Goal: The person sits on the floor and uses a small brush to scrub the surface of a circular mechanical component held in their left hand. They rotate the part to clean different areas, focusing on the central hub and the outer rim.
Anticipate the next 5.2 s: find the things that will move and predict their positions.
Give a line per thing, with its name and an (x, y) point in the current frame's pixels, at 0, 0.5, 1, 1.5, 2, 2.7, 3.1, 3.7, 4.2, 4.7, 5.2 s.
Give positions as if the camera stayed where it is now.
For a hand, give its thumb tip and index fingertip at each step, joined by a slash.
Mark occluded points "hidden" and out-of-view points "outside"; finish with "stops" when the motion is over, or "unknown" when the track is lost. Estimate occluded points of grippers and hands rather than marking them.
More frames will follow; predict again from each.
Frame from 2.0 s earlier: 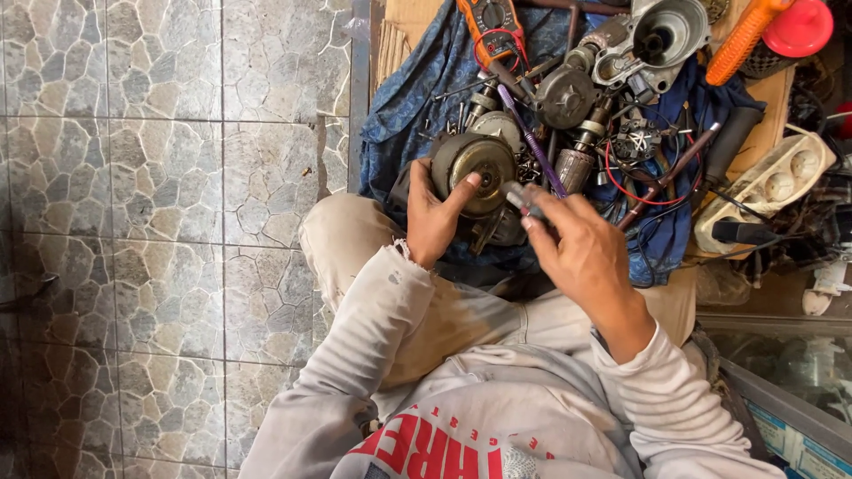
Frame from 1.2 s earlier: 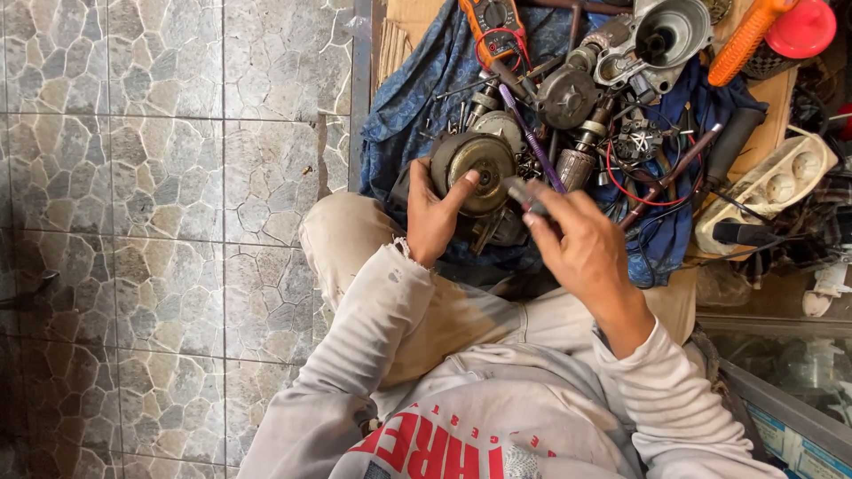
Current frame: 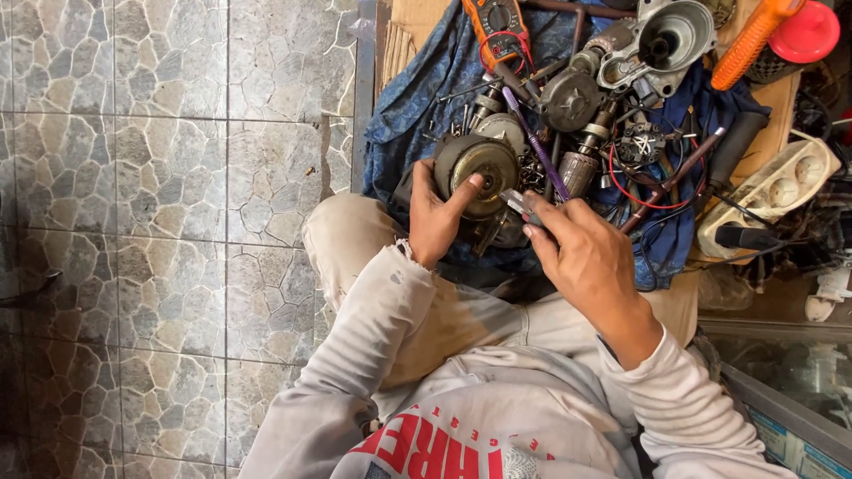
left hand: (487, 176)/(458, 170) (492, 179)/(458, 171) (479, 169)/(453, 169) stops

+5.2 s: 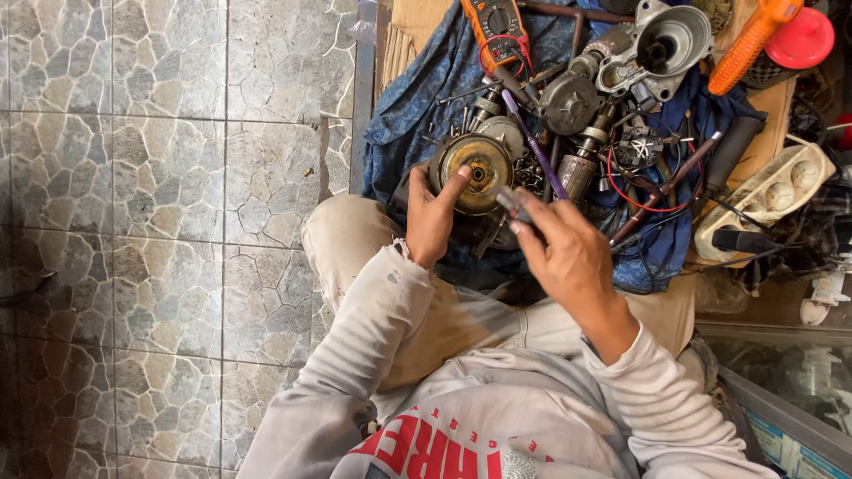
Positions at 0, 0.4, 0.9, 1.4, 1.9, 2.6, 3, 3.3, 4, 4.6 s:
right hand: (518, 228)/(514, 198) (520, 233)/(514, 203) (519, 237)/(517, 209) (525, 224)/(526, 190) (520, 231)/(520, 199) (523, 224)/(525, 191) (513, 236)/(512, 206) (515, 234)/(515, 204) (525, 222)/(532, 191) (525, 228)/(527, 195)

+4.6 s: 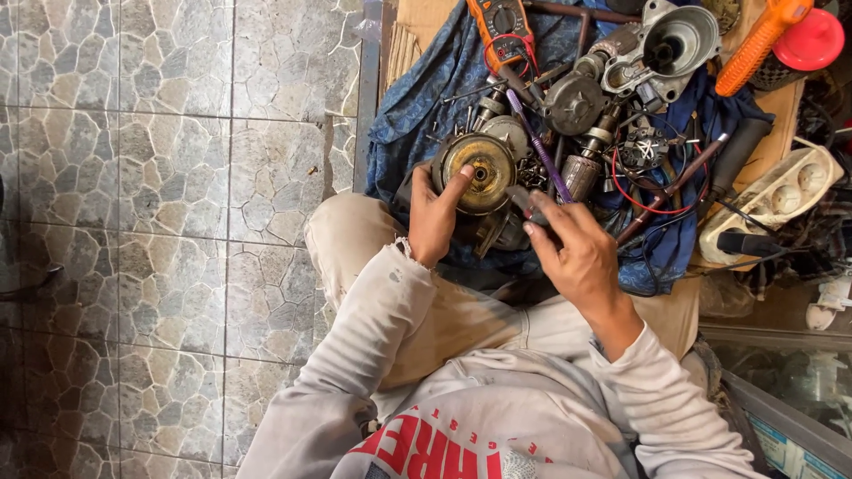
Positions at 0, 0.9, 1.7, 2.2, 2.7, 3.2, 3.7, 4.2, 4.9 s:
small red and grey scraping tool: (531, 208) (512, 217) (511, 214) (522, 216) (517, 218) (539, 214) (541, 213) (526, 213) (526, 209)
left hand: (476, 164)/(454, 170) (476, 164)/(451, 167) (479, 168)/(455, 171) (490, 176)/(460, 169) (468, 166)/(456, 166) (492, 166)/(463, 150) (517, 163)/(477, 142) (476, 156)/(443, 154) (476, 167)/(442, 171)
right hand: (528, 228)/(530, 195) (515, 235)/(512, 205) (514, 234)/(512, 205) (525, 240)/(522, 209) (522, 243)/(518, 211) (535, 240)/(539, 195) (538, 236)/(545, 198) (530, 243)/(530, 203) (531, 234)/(527, 198)

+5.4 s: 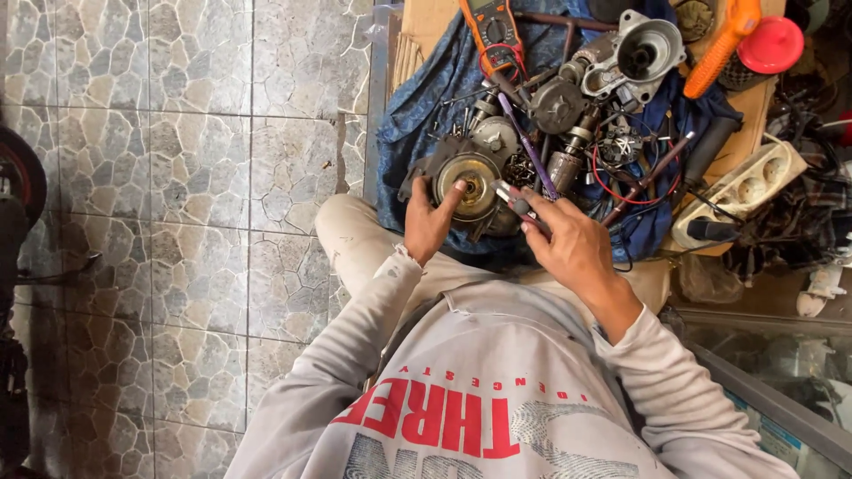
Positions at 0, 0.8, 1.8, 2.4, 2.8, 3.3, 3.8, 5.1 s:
left hand: (466, 181)/(441, 182) (472, 187)/(446, 185) (475, 201)/(444, 192) (471, 203)/(443, 195) (469, 202)/(442, 191) (469, 200)/(442, 190) (475, 195)/(447, 187) (459, 194)/(447, 195)

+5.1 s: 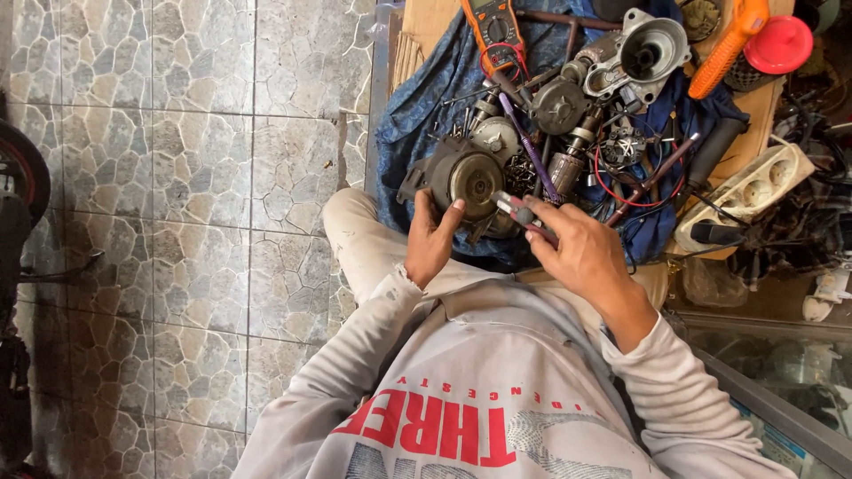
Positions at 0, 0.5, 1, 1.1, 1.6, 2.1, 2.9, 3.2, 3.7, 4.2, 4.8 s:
left hand: (463, 198)/(451, 200) (462, 196)/(447, 188) (461, 196)/(448, 191) (461, 198)/(447, 193) (462, 196)/(450, 199) (458, 183)/(443, 186) (444, 174)/(442, 186) (443, 179)/(443, 189) (443, 180)/(441, 187) (464, 165)/(460, 154) (471, 159)/(468, 179)
right hand: (530, 242)/(524, 206) (530, 243)/(522, 208) (524, 249)/(517, 214) (527, 241)/(524, 205) (521, 246)/(520, 209) (514, 246)/(513, 210) (515, 234)/(518, 201) (514, 233)/(518, 202) (511, 235)/(513, 203) (521, 224)/(528, 206) (509, 226)/(513, 199)

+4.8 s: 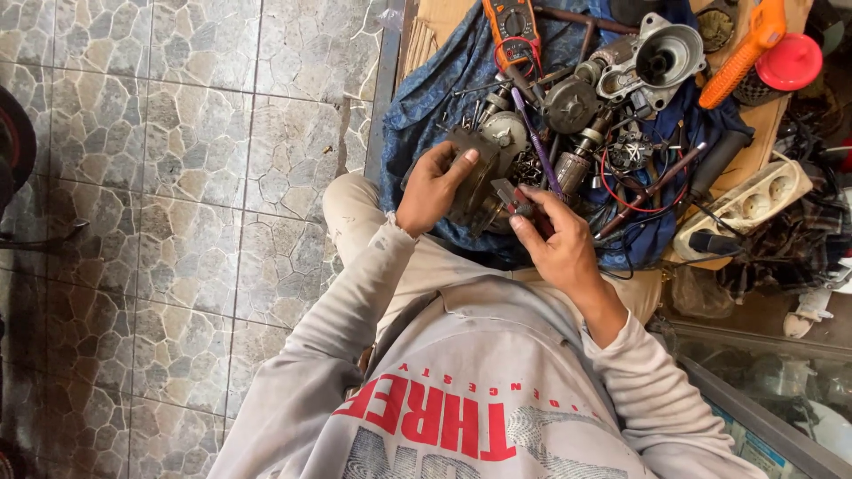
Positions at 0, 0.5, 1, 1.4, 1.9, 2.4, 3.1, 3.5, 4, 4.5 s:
small red and grey scraping tool: (523, 208) (520, 194) (515, 193) (519, 188) (511, 193) (507, 204) (519, 193) (511, 202) (506, 205) (515, 195)

